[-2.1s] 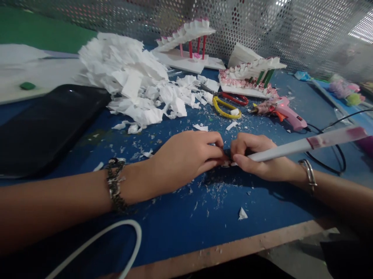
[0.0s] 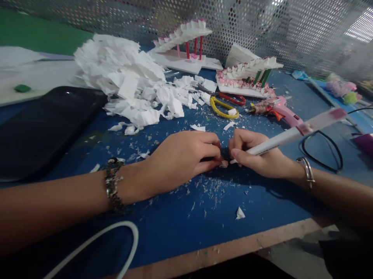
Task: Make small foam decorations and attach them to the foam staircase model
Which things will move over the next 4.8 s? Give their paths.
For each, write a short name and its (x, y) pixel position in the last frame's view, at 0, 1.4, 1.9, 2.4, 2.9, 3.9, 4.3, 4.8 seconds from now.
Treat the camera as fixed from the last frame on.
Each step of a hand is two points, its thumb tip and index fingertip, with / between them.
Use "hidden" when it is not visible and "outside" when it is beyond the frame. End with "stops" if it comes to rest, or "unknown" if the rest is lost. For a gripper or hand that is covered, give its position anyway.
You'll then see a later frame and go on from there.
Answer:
white marker with pink cap: (290, 136) (284, 143) (283, 141) (279, 141) (278, 141) stops
left hand: (218, 161)/(219, 165) (217, 161)/(218, 166) (218, 160)/(217, 166) (120, 127)/(117, 92) (28, 148)/(22, 104) (22, 141)/(9, 94) (32, 147)/(14, 106) (21, 122)/(0, 82)
right hand: (229, 153)/(242, 155) (228, 154)/(242, 157) (228, 152)/(240, 155) (228, 152)/(238, 156) stops

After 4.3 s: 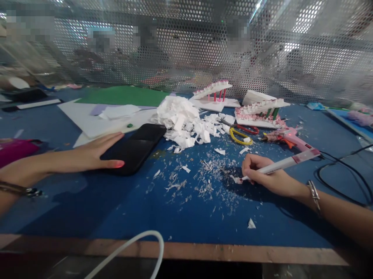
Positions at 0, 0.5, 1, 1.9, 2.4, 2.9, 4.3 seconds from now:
white marker with pink cap: (282, 164) (281, 163) (283, 163) (279, 171) (281, 170) stops
left hand: (128, 157)/(122, 134) (131, 144)/(125, 124) (227, 166)/(219, 173) (237, 185)/(234, 180) (141, 151)/(138, 131) (134, 148)/(125, 134) (145, 132)/(143, 122)

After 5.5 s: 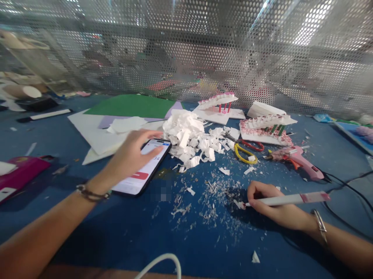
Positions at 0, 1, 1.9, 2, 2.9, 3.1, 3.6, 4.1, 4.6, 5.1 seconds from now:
white marker with pink cap: (288, 200) (291, 206) (295, 206) (292, 210) (290, 202) stops
left hand: (165, 148)/(163, 138) (242, 208)/(238, 203) (243, 209)/(240, 205) (243, 210)/(240, 206) (242, 208)/(240, 207) (242, 208)/(239, 207) (243, 208)/(240, 206) (242, 208)/(239, 206) (242, 209)/(239, 205) (242, 208)/(237, 204)

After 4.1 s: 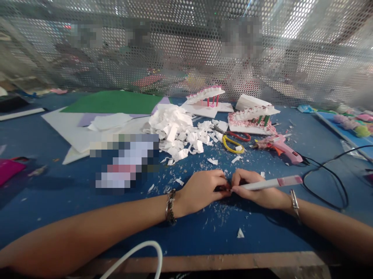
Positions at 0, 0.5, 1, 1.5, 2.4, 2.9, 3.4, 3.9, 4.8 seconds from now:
white marker with pink cap: (268, 184) (268, 184) (268, 184) (269, 190) (283, 184) (225, 178) stops
pink hot glue gun: (279, 143) (279, 143) (279, 143) (279, 143) (279, 143) (279, 143) (279, 143) (283, 146) (275, 134)
small white and pink foam piece: (228, 191) (229, 191) (228, 191) (227, 191) (221, 175) (215, 183) (216, 169) (225, 159) (220, 157)
left hand: (229, 194)/(227, 192) (229, 194)/(227, 192) (229, 194)/(225, 191) (230, 194)/(224, 188) (223, 178)/(223, 178) (218, 185)/(216, 182) (219, 173)/(220, 169) (227, 154)/(226, 160) (221, 157)/(220, 156)
right hand: (231, 188)/(238, 191) (231, 188)/(237, 190) (232, 189)/(237, 191) (231, 190)/(236, 191) (237, 182)/(242, 183) (233, 153)/(230, 156) (250, 132)/(251, 137) (282, 142)/(284, 144) (281, 146)/(282, 141)

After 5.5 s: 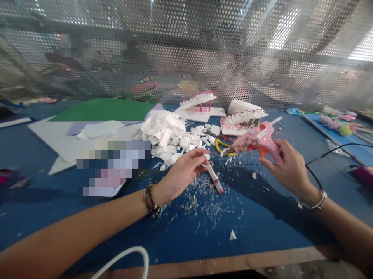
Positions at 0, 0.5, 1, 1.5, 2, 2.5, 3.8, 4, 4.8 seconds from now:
pink hot glue gun: (258, 139) (254, 146) (251, 153) (249, 153) (249, 153) (251, 152) (254, 147) stops
small white and pink foam piece: (207, 157) (201, 183) stops
left hand: (208, 158)/(209, 157) (213, 160)/(213, 160) (217, 167)/(214, 171) (217, 168)/(214, 174) (217, 168)/(214, 175) (205, 154)/(202, 158) (123, 147)/(135, 142) (156, 144)/(156, 135) (204, 189)/(205, 183)
right hand: (258, 157)/(268, 143) (255, 165)/(266, 147) (253, 171)/(263, 152) (252, 172)/(262, 153) (252, 172)/(262, 153) (253, 169)/(264, 151) (255, 163)/(265, 147) stops

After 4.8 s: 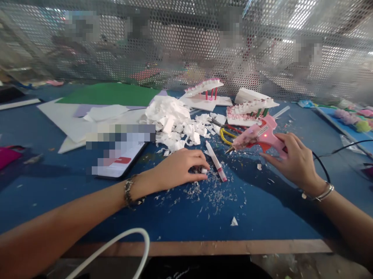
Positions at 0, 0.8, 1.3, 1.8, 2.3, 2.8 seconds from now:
small white and pink foam piece: (204, 170) (207, 157) (213, 161) (211, 160) stops
left hand: (208, 177)/(208, 171) (209, 160)/(209, 155) (213, 165)/(212, 161) (214, 163)/(213, 159) (215, 163)/(213, 160) (211, 160)/(210, 158)

